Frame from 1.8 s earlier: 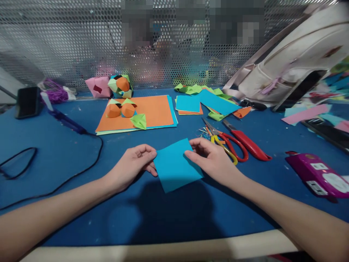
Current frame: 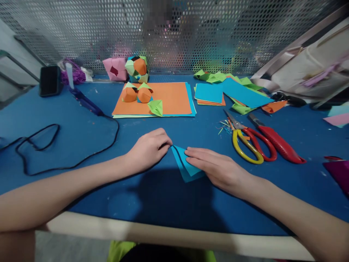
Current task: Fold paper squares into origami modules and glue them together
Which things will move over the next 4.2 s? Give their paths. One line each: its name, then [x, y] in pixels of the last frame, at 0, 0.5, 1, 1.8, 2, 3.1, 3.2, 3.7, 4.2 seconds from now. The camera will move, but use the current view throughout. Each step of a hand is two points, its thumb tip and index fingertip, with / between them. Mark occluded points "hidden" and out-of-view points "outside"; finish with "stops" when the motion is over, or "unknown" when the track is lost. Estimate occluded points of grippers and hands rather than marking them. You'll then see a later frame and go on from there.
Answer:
right hand: [206, 164]/[185, 163] [202, 165]/[184, 163] [196, 168]/[182, 165] [192, 173]/[183, 169] [191, 173]/[183, 168] [193, 173]/[183, 171] [192, 173]/[183, 171] [191, 173]/[182, 168] [192, 174]/[183, 172]

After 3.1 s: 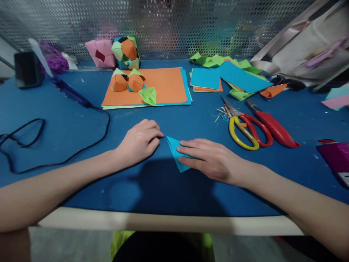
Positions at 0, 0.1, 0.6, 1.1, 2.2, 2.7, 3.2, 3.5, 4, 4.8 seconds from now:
left hand: [157, 136]/[164, 138] [158, 136]/[163, 138] [166, 135]/[167, 135] [166, 134]/[167, 136] [166, 135]/[166, 135] [166, 135]/[166, 135] [177, 169]/[182, 154] [182, 182]/[182, 155] [183, 180]/[180, 154] [178, 174]/[177, 156]
right hand: [188, 163]/[178, 161] [187, 163]/[179, 161] [185, 163]/[177, 159] [187, 164]/[178, 162] [192, 163]/[179, 161] [191, 163]/[179, 161] [186, 163]/[177, 158] [186, 161]/[177, 158] [185, 162]/[175, 153] [184, 161]/[176, 155]

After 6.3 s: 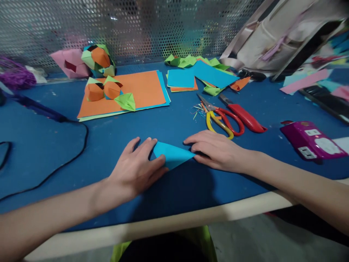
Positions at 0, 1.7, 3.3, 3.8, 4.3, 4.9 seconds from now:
right hand: [195, 157]/[192, 155] [185, 184]/[186, 145] unknown

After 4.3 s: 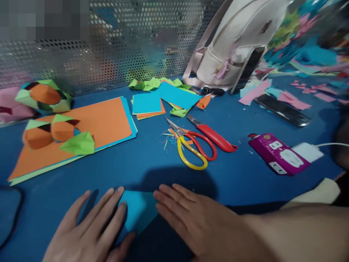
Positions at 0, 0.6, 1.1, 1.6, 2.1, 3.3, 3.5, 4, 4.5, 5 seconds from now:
blue paper square: [137, 208] [133, 209] [132, 209] [145, 190] [170, 151] [161, 135] [167, 137] [164, 141] [165, 139] [164, 136]
left hand: [124, 232]/[128, 210] [134, 244]/[133, 212] [111, 218]/[117, 196] [120, 186]/[126, 184] [158, 152]/[152, 147] [154, 137]/[150, 137] [162, 142]/[154, 131] [164, 136]/[164, 128] unknown
right hand: outside/[156, 205] outside/[140, 221] [153, 221]/[150, 205] [162, 173]/[161, 178] [187, 138]/[185, 143] [182, 151]/[164, 146] [184, 143]/[176, 143] [177, 151]/[171, 149] [174, 157]/[171, 152] [175, 153]/[171, 150]

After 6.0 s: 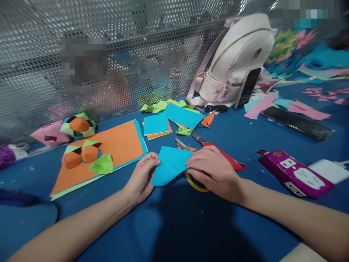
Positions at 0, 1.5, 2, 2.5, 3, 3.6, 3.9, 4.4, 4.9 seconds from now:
blue paper square: [171, 164] [175, 172] [177, 176] [178, 175] [182, 177] [185, 181] [189, 165] [187, 163] [180, 166]
left hand: [164, 160]/[157, 162] [185, 183]/[188, 170] [181, 182]/[190, 177] [175, 174]/[186, 174] [181, 175]/[183, 183] [182, 177]/[181, 191] [167, 161]/[173, 165] [174, 169]/[169, 174] [158, 164]/[154, 163]
right hand: [189, 170]/[187, 173] [182, 173]/[187, 175] [184, 167]/[187, 172] [187, 164]/[189, 168] [184, 168]/[181, 166] [186, 167]/[187, 175] [195, 152]/[195, 157] [197, 152]/[195, 158] [190, 153]/[192, 161]

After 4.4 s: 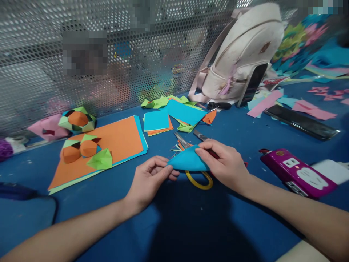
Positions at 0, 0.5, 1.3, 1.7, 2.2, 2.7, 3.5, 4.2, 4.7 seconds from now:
blue paper square: [188, 160] [181, 163] [159, 218] [153, 230] [148, 246] [152, 249] [145, 226] [139, 220] [140, 227]
left hand: [174, 166]/[170, 171] [158, 160]/[155, 160] [141, 221]/[136, 231] [130, 241]/[132, 243] [138, 223]/[143, 218] [152, 226]/[151, 224] [136, 214]/[134, 218] [132, 204]/[130, 208] [142, 201]/[143, 205]
right hand: [198, 149]/[197, 155] [192, 150]/[193, 158] [159, 198]/[165, 204] [155, 208]/[160, 214] [152, 222]/[157, 227] [153, 222]/[159, 228] [165, 213]/[164, 209] [172, 193]/[171, 192] [152, 229]/[142, 225]

